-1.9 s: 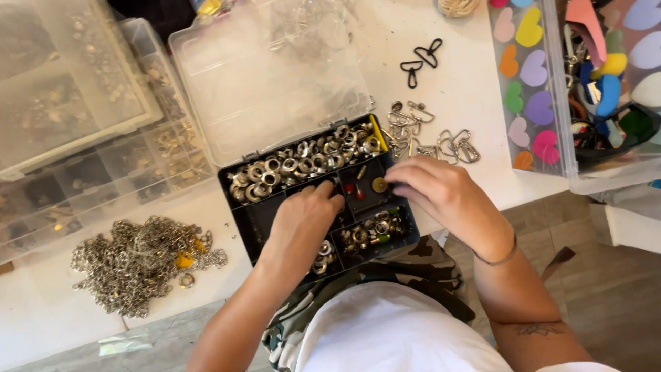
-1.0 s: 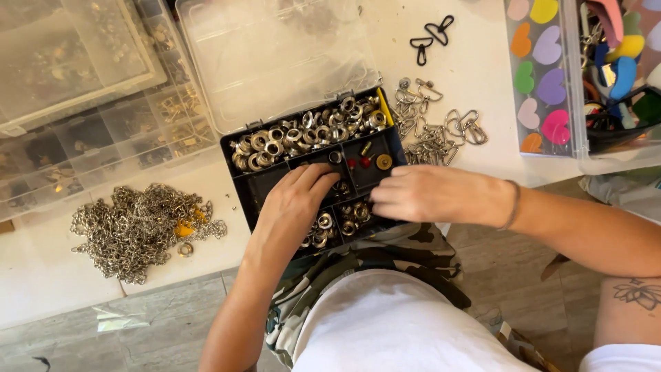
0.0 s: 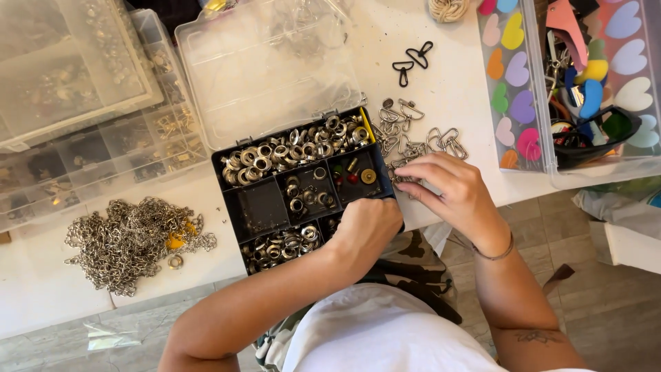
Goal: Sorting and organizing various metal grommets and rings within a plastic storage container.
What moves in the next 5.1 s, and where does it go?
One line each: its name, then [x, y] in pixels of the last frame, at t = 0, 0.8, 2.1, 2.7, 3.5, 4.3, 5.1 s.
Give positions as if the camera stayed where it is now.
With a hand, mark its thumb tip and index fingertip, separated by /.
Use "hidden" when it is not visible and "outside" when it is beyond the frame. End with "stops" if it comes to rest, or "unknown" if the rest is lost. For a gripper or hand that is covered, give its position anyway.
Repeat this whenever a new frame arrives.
left hand: [370, 219]/[377, 232] [363, 176]/[369, 164] [309, 247]/[309, 246] [262, 250]/[283, 247] [277, 247]/[291, 244] [281, 246]/[293, 245] [258, 242]/[272, 240]
right hand: [399, 184]/[394, 172] [396, 205]/[392, 196] [387, 216]/[380, 225] [373, 224]/[374, 227] [415, 217]/[388, 222] [376, 212]/[364, 200] [312, 205]/[300, 197]

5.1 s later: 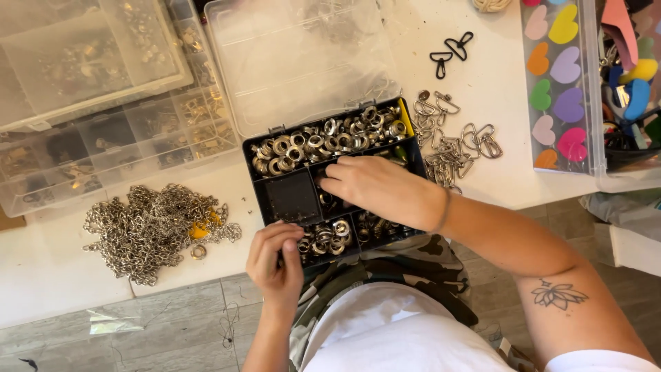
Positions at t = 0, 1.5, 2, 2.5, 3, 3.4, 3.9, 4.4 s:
left hand: [292, 236]/[303, 234] [292, 238]/[306, 233] [274, 248]/[287, 234] [287, 231]/[286, 225] [355, 261]/[355, 239] [336, 258]/[325, 252] [316, 217]/[332, 183] [330, 188]/[339, 190]
right hand: [342, 200]/[331, 191] [336, 186]/[329, 184] [342, 195]/[336, 188] [354, 187]/[345, 183] [364, 180]/[352, 186] [355, 177]/[354, 170] [350, 244]/[342, 234] [379, 232]/[373, 221]

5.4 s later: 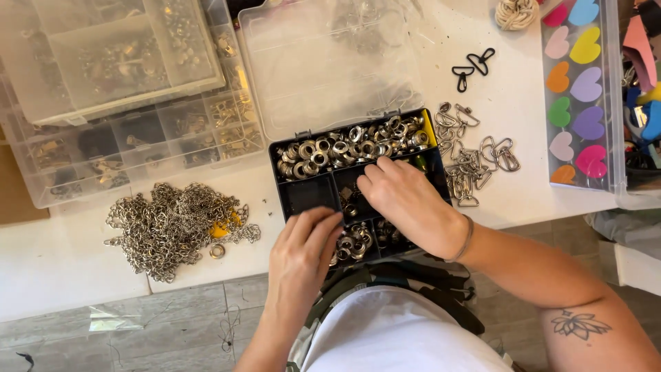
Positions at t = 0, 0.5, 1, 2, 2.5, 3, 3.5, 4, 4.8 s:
small black zipper pull: hidden hidden hidden [440, 145] [487, 105] stops
silver grommet: hidden hidden hidden [370, 194] [370, 194] [366, 203] [361, 212] hidden hidden
thin silver ring: hidden hidden hidden hidden hidden hidden hidden [372, 194] [397, 183]
left hand: [339, 228]/[338, 213] [354, 195]/[359, 196] [352, 195]/[359, 195] [360, 218]/[352, 209] [304, 220]/[321, 202] [301, 222]/[322, 202] [305, 217]/[320, 201] [324, 220]/[334, 211] [305, 221]/[320, 208]
right hand: [386, 187]/[376, 196] [397, 188]/[391, 182] [408, 197]/[398, 182] [438, 150]/[441, 138] [419, 151]/[419, 138] [364, 204]/[351, 212] [360, 214]/[347, 210] [415, 179]/[412, 171] [359, 187]/[369, 193]

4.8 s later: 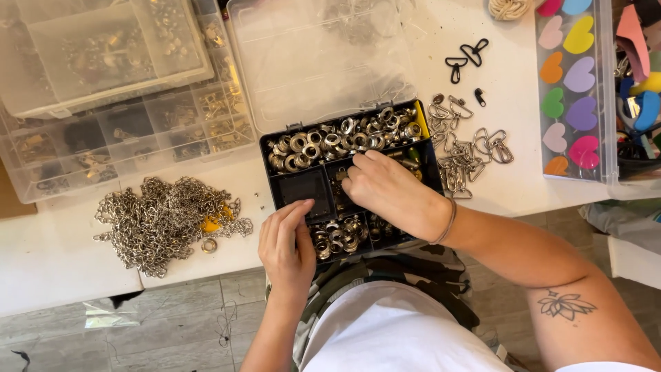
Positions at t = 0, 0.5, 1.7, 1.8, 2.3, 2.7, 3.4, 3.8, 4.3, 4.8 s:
bunch of small silver rivets: hidden hidden [343, 206] [328, 212] [297, 213] [299, 212] [357, 199] [312, 198] [254, 207] [267, 215]
thin silver ring: [388, 176] [405, 168] hidden hidden hidden hidden hidden hidden hidden hidden
left hand: [296, 215]/[310, 202] [339, 187]/[337, 177] [341, 206]/[345, 205] [327, 210]/[334, 209] [294, 218]/[296, 214] [297, 212]/[297, 209] [344, 197]/[361, 195] [302, 192]/[317, 203] [237, 204]/[255, 206] [252, 213]/[258, 206]
right hand: [352, 181]/[361, 187] [404, 172]/[402, 162] [380, 177]/[378, 174] [371, 172]/[375, 175] [366, 168]/[368, 179] [365, 169]/[369, 179] [358, 212]/[357, 210] [381, 175]/[378, 168] [353, 183]/[347, 187] [350, 182]/[350, 190]

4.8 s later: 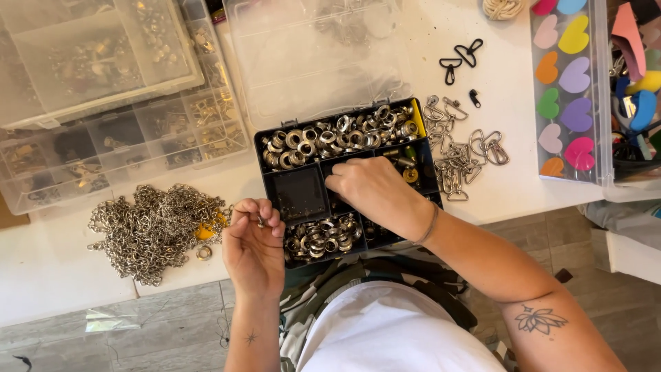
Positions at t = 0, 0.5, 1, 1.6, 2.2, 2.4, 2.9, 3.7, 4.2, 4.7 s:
short silver chain piece: hidden [336, 180] [340, 176] [339, 176] [381, 176] [451, 97] [493, 83] stops
small square metal tag: hidden hidden hidden hidden [340, 168] [340, 168] [340, 168] [377, 159] [403, 152] [475, 78]
bunch of small silver rivets: [259, 220] [291, 220] [294, 217] [272, 226] [314, 232] [276, 235] [271, 233] [254, 251] [263, 246] [286, 233]
left hand: [244, 218]/[250, 211] [264, 211]/[284, 199] [264, 200]/[282, 186] [243, 212]/[259, 198] [294, 212]/[320, 190] [259, 217]/[274, 198] [248, 214]/[260, 197] [252, 239]/[237, 229] [251, 233]/[247, 219] [271, 217]/[273, 211]
right hand: [344, 185]/[344, 193] [341, 176]/[343, 186] [346, 171]/[341, 171] [345, 181]/[342, 181] [396, 162]/[387, 158] [456, 104]/[456, 94] [534, 72]/[529, 53] [357, 171]/[353, 188] [408, 153]/[400, 152] [451, 113]/[465, 115]

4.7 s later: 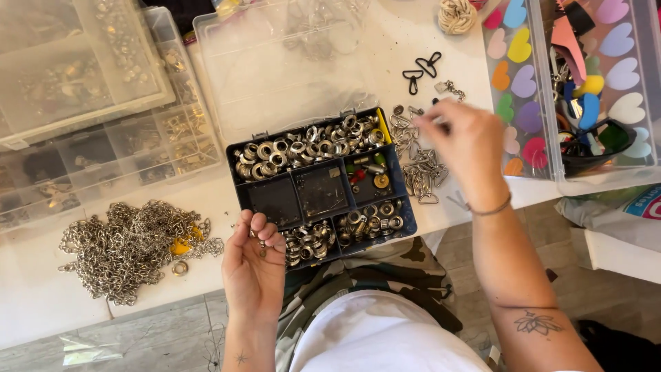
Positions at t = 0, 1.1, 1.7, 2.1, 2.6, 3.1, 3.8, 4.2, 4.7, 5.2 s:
small square metal tag: [335, 173] [338, 195] [443, 93] stops
bunch of small silver rivets: [260, 241] [298, 243] [335, 211] [296, 221] hidden hidden hidden hidden [223, 198] [223, 198]
silver grommet ring: hidden hidden [431, 139] [356, 196] [367, 171] [393, 175] [314, 222] hidden hidden hidden
left hand: [244, 226]/[246, 220] [277, 222]/[295, 210] [305, 187]/[334, 161] [276, 213]/[289, 180] [212, 185]/[218, 185] [232, 181]/[229, 177] [236, 186]/[237, 179] [230, 195]/[235, 186] [327, 234]/[338, 226] [310, 226]/[326, 209]
right hand: [413, 119]/[425, 120] [338, 195]/[333, 195] [436, 142]/[420, 123] [368, 201]/[335, 175] [382, 167]/[372, 163] [397, 174]/[393, 167] [318, 216]/[311, 216] [342, 207]/[337, 205] [359, 238]/[352, 220] [345, 265]/[347, 237]

